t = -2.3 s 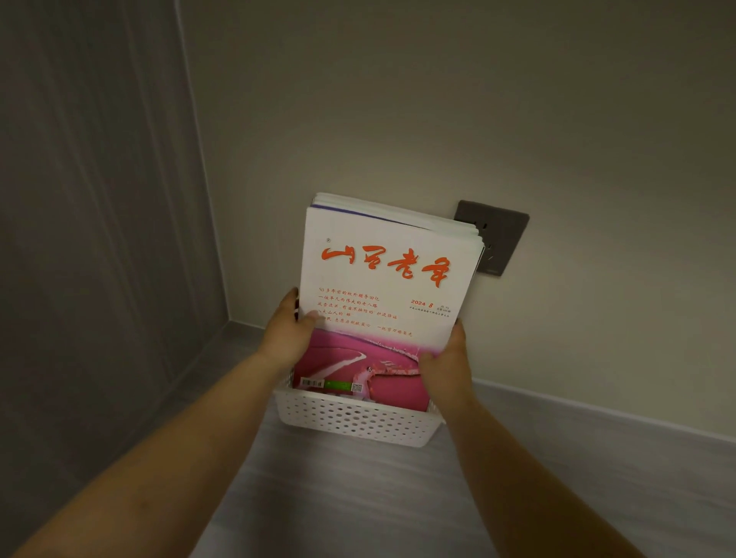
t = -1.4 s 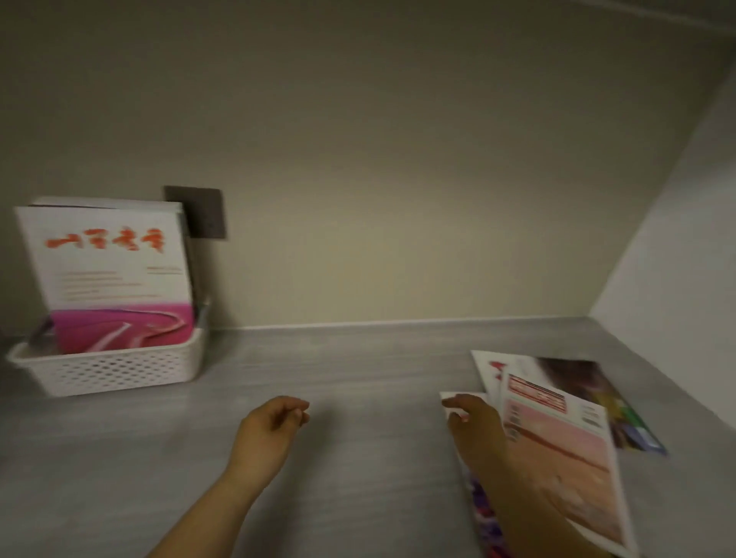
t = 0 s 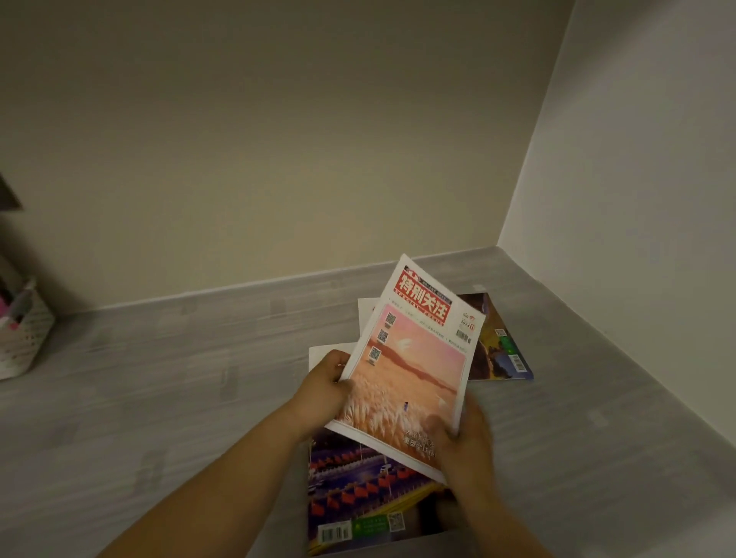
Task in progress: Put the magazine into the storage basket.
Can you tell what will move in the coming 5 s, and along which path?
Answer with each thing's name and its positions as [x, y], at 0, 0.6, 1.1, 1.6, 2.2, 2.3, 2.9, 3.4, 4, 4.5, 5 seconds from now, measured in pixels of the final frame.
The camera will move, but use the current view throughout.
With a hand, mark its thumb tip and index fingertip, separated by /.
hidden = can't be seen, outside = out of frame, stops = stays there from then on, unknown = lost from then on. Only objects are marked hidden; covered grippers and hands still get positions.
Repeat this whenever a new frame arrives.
orange Special Focus magazine: [408, 368] [168, 299] outside outside outside outside outside stops
purple night-scene magazine: [362, 481] [362, 481] [362, 481] [362, 481] [362, 481] [362, 481] [362, 481] [388, 441] [379, 439] [326, 409] [71, 364]
left hand: [345, 377]/[359, 368] [77, 341]/[84, 317] outside outside outside outside outside [256, 434]/[270, 425] [330, 407]/[330, 399] [266, 408]/[279, 388] outside
right hand: [424, 418]/[446, 390] [226, 352]/[209, 338] outside outside outside outside [46, 335]/[32, 322] [420, 448]/[428, 424] [431, 450]/[443, 417] [383, 441]/[416, 404] [153, 406]/[136, 399]

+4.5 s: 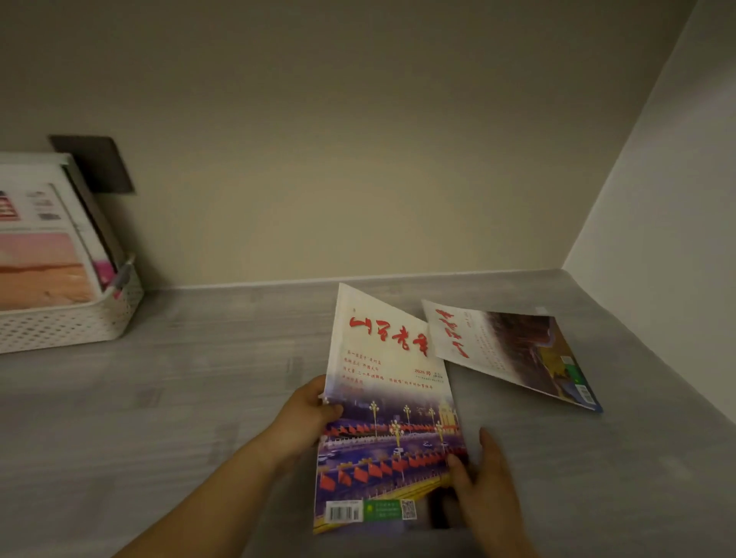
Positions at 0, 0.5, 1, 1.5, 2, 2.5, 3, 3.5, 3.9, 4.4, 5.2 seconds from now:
purple night-scene magazine: [389, 412] [195, 337] [2, 195] [2, 226] outside outside outside stops
brown forest-cover magazine: [512, 351] [512, 351] [512, 351] [512, 351] [512, 351] [512, 351] [512, 351] [496, 364] [485, 368] [485, 362] [279, 305]
left hand: [342, 403]/[357, 385] [66, 359]/[86, 335] outside outside outside outside [104, 324]/[121, 319] [374, 388]/[375, 378] [427, 356]/[418, 354] [436, 349]/[429, 338] [62, 251]/[34, 246]
right hand: [445, 452]/[479, 421] [239, 385]/[226, 376] [65, 249]/[62, 237] [87, 259]/[90, 255] [97, 270]/[99, 265] [99, 267]/[121, 247] [292, 337]/[291, 327] [511, 393]/[524, 367] [511, 391]/[526, 368] [513, 391]/[527, 364] [272, 310]/[269, 295]

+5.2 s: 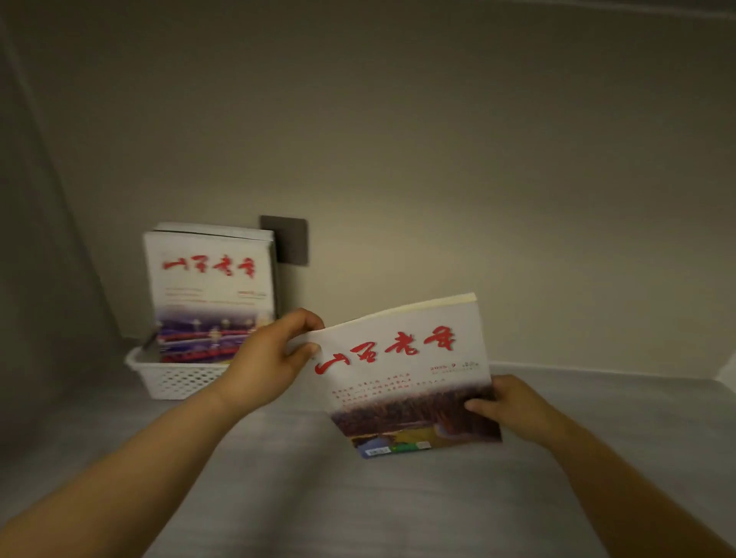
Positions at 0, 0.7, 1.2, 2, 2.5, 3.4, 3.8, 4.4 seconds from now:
brown forest-cover magazine: [408, 382] [178, 256] [196, 293] [207, 298] [194, 304] outside outside outside
white perforated storage basket: [184, 376] [184, 376] [184, 376] [199, 376] [192, 390] outside outside outside
left hand: [321, 337]/[322, 338] [140, 286]/[147, 273] [161, 316]/[166, 308] [171, 339]/[171, 330] [157, 350]/[150, 341] outside outside outside
right hand: [467, 408]/[456, 389] [255, 291]/[263, 286] [255, 324]/[270, 321] [254, 340]/[255, 332] [258, 346]/[262, 332] [54, 501]/[60, 462] outside outside

